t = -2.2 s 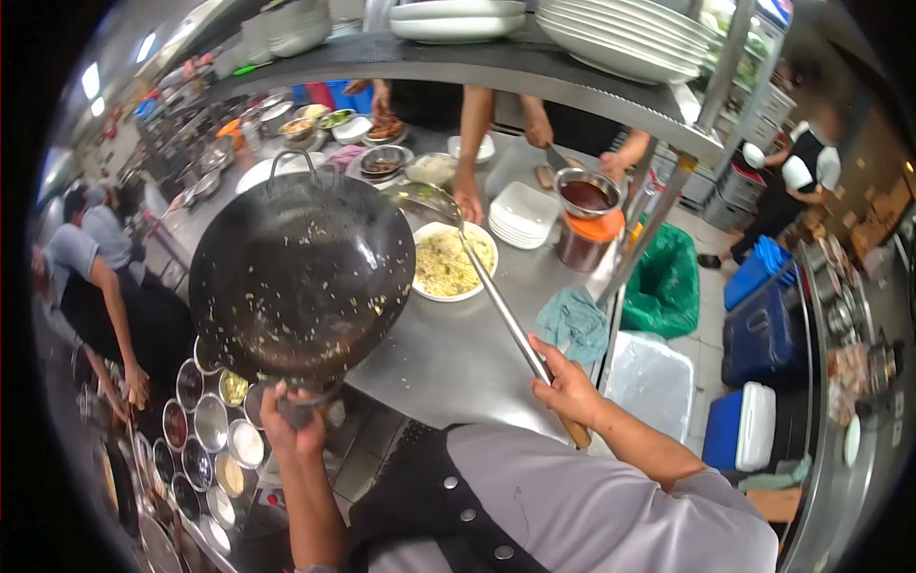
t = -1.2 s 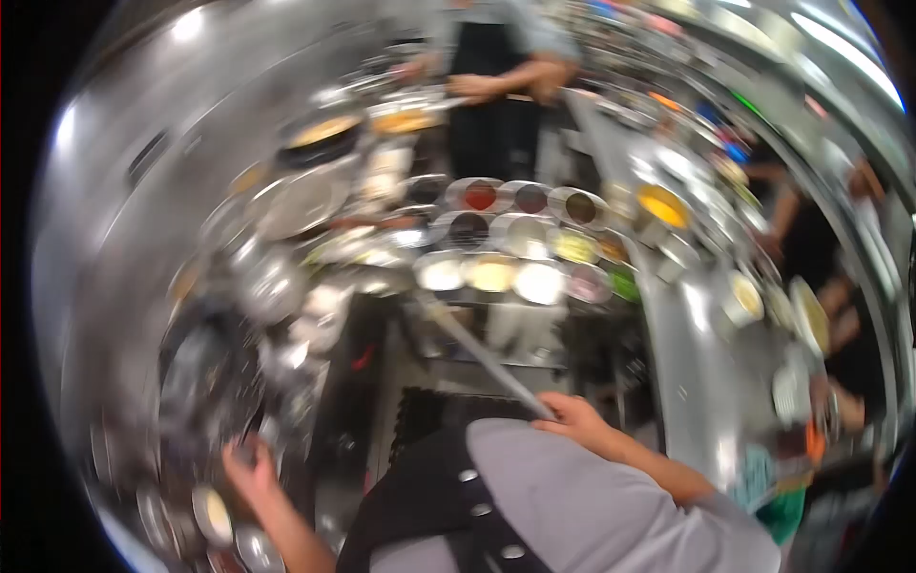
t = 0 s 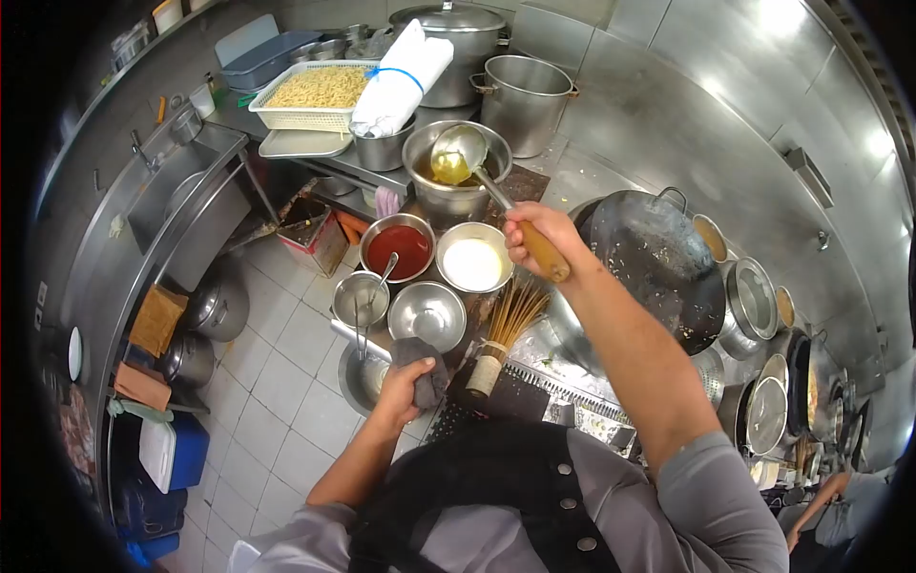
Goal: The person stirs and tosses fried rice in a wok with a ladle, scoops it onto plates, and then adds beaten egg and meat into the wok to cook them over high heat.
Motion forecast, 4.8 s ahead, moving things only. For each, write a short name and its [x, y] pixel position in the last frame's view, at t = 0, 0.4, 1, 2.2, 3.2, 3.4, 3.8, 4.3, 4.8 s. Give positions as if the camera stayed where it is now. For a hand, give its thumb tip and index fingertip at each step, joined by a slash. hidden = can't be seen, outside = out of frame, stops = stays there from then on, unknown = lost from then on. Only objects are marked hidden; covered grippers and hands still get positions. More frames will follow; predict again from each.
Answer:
long steel ladle with wooden handle: [495, 192] [654, 228] [735, 351] hidden hidden hidden hidden hidden hidden
dark grey cloth: [421, 368] [483, 354] [602, 401] outside hidden hidden hidden outside outside
left hand: [433, 359]/[436, 351] [495, 347]/[500, 336] [610, 408]/[617, 402] outside unknown
right hand: [511, 211]/[514, 214] [691, 274]/[683, 267] [721, 410]/[732, 382] unknown

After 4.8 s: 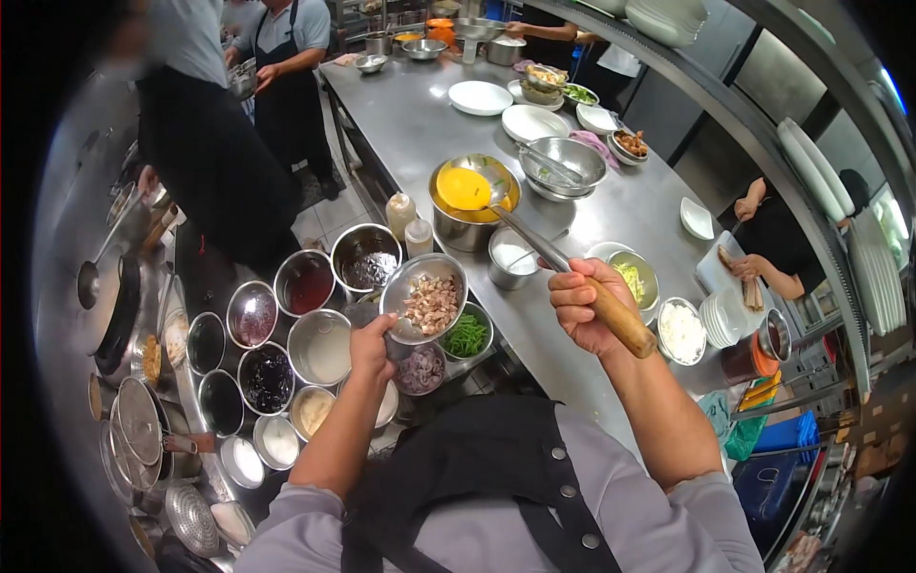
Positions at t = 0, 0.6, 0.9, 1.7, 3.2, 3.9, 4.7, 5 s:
long steel ladle with wooden handle: [527, 238] [553, 246] [547, 245] [409, 530] hidden hidden hidden hidden
dark grey cloth: [375, 329] [383, 280] [388, 274] [294, 449] hidden outside outside outside
small steel bowl for diced meat: [424, 298] [443, 271] [444, 267] [335, 548] hidden hidden outside outside
left hand: [393, 312]/[397, 308] [414, 280]/[392, 267] [415, 274]/[381, 266] [311, 439]/[281, 435] unknown
right hand: [578, 256]/[581, 271] [611, 273]/[568, 266] [608, 275]/[561, 268] [572, 532]/[492, 523] outside outside outside outside

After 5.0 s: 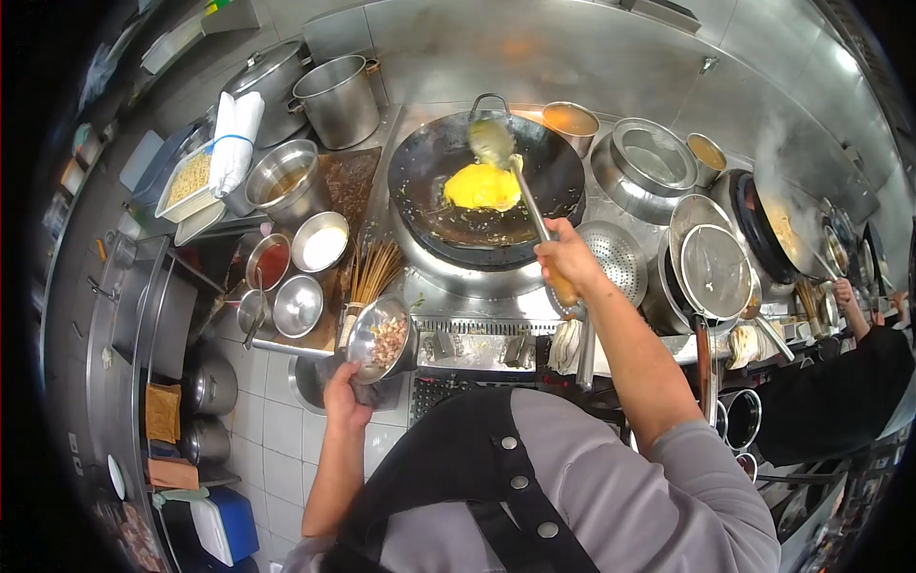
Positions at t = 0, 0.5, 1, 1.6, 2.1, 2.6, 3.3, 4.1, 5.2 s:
long steel ladle with wooden handle: [528, 201] [527, 219] [523, 225] [529, 240] [526, 285] hidden hidden hidden [509, 210]
dark grey cloth: [364, 387] [351, 373] [309, 251] [467, 121] hidden hidden outside outside [294, 506]
small steel bowl for diced meat: [379, 340] [377, 322] [373, 239] [456, 121] [428, 142] [513, 310] outside hidden hidden
left hand: [356, 358]/[362, 353] [349, 343]/[355, 339] [339, 251]/[326, 232] [458, 130]/[490, 118] [413, 132]/[440, 97] [460, 290]/[468, 258] outside outside [265, 506]/[307, 532]
right hand: [542, 241]/[545, 220] [555, 259]/[551, 241] [524, 281]/[533, 256] [557, 356]/[565, 306] [545, 376]/[569, 342] outside outside outside [532, 291]/[541, 256]

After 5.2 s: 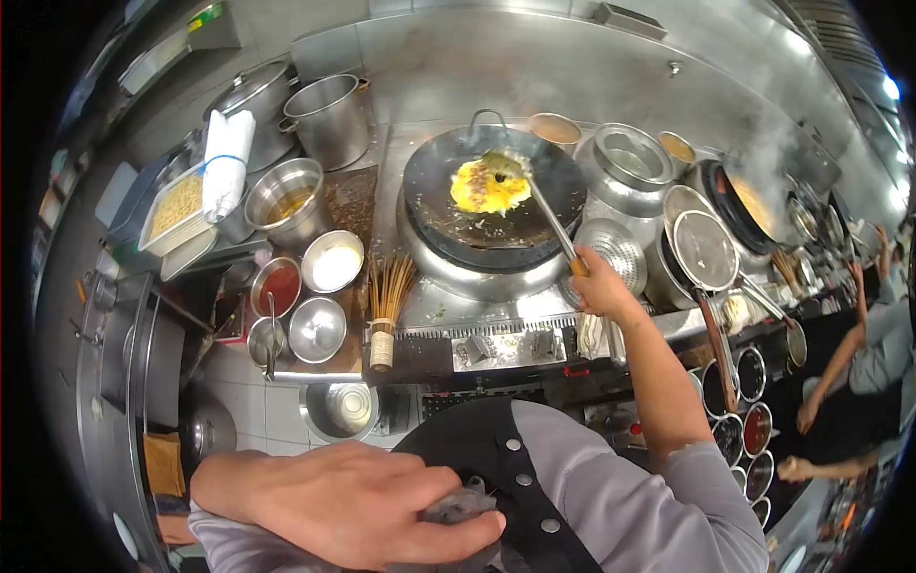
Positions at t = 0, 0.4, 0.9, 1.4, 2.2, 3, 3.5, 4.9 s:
long steel ladle with wooden handle: [544, 209] [565, 230] [567, 231] [563, 226] [561, 245] [565, 241] [558, 233] [542, 247]
dark grey cloth: [461, 513] [425, 474] [417, 410] [349, 351] [491, 259] [492, 285] [492, 293] [318, 329]
left hand: [415, 530]/[491, 532] [441, 502]/[450, 431] [399, 385]/[426, 379] [324, 327]/[346, 326] [493, 236]/[495, 236] [494, 262]/[494, 263] [492, 265]/[493, 267] [535, 251]/[514, 260]
right hand: [574, 278]/[574, 248] [634, 283]/[622, 259] [634, 290]/[624, 267] [620, 286]/[614, 265] [627, 308]/[617, 284] [623, 308]/[617, 279] [610, 302]/[607, 270] [627, 311]/[612, 284]

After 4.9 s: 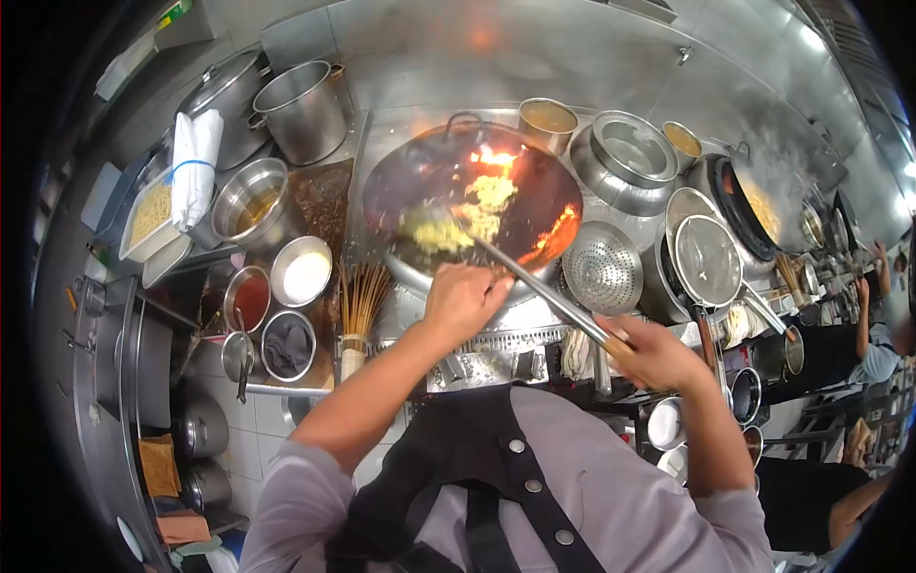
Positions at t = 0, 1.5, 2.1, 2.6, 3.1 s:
long steel ladle with wooden handle: [518, 272] [559, 279] [617, 335] [596, 348] [596, 348]
left hand: [508, 280]/[484, 290] [495, 299]/[462, 305] [455, 410]/[462, 414] [467, 441]/[466, 439] [445, 423]/[442, 417]
right hand: [612, 359]/[599, 323] [568, 414]/[583, 385] [599, 429]/[619, 411] [568, 405]/[570, 403] [573, 395]/[560, 397]

